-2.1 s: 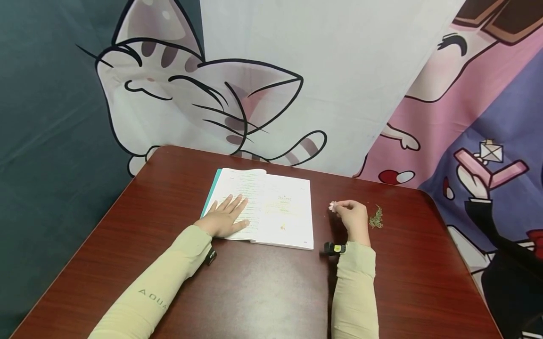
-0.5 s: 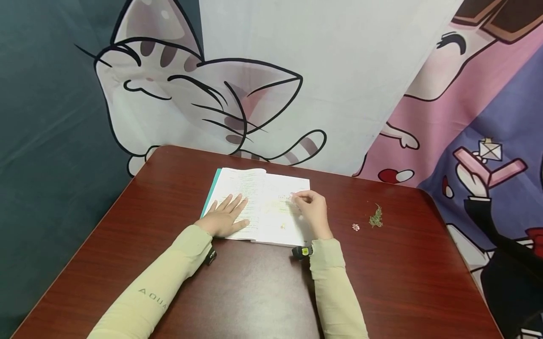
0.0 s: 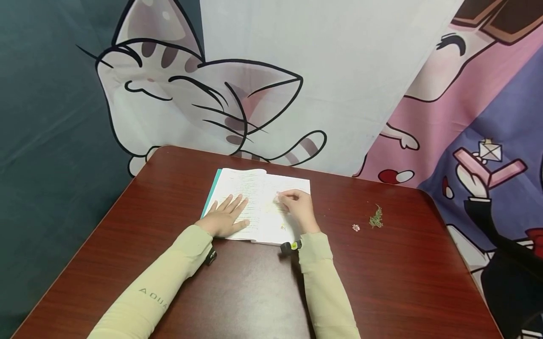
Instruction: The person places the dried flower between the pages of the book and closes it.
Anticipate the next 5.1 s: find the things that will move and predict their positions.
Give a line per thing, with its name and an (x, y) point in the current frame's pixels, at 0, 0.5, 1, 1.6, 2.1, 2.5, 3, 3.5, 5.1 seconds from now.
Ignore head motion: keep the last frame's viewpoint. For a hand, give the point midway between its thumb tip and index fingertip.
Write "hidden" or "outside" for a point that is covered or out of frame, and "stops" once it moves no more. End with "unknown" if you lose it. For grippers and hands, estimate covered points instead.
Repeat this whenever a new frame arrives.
right hand: (279, 197) (272, 195) (272, 196) (275, 194) (291, 197) (306, 198) (313, 201) (313, 204) (296, 192)

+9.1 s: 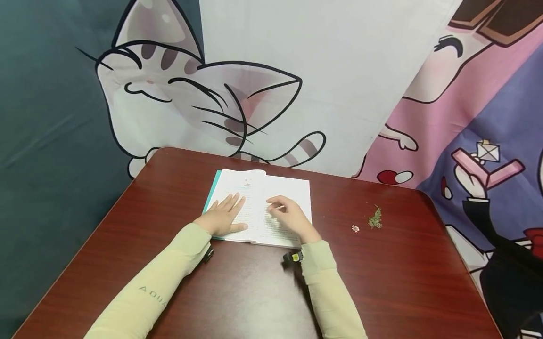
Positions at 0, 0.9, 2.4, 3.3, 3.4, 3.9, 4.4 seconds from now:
small pink dried flower: (355, 228) hidden (354, 228) (352, 226) (350, 225) (339, 218) (326, 210)
right hand: (266, 206) (333, 206) (357, 232) (356, 229) (354, 228) (342, 219) (329, 211)

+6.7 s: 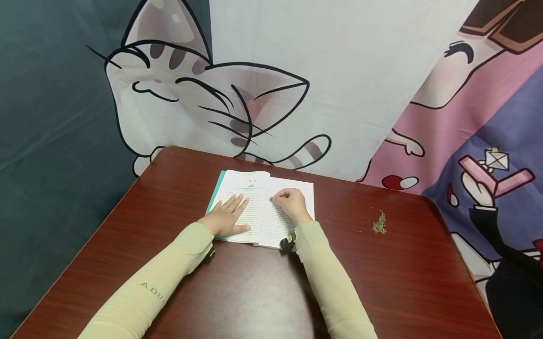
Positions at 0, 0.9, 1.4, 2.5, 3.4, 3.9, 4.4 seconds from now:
right hand: (273, 200) (275, 198) (289, 196) (314, 209) (313, 209) (317, 203) (316, 200)

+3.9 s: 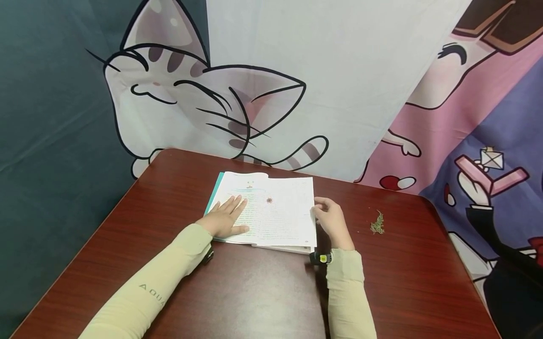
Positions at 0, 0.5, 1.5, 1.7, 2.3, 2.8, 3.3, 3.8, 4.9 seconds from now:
right hand: (314, 204) (314, 200) (277, 213) (272, 209) (261, 213) (259, 215) (259, 215) (258, 215) (278, 208)

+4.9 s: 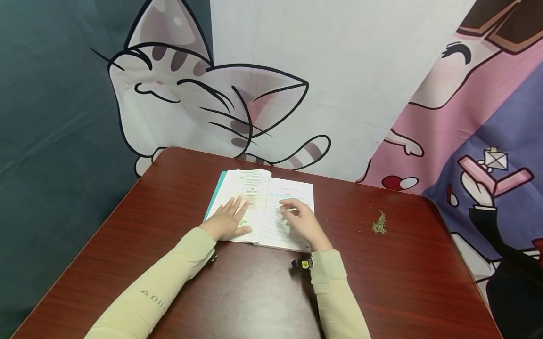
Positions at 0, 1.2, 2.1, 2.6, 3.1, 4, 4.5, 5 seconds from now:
green dried sprig: (379, 224) (379, 224) (378, 225) (377, 224) (376, 223) (362, 217) (340, 207) (316, 200)
right hand: (280, 207) (351, 201) (386, 222) (383, 232) (379, 234) (366, 222) (343, 211) (317, 209)

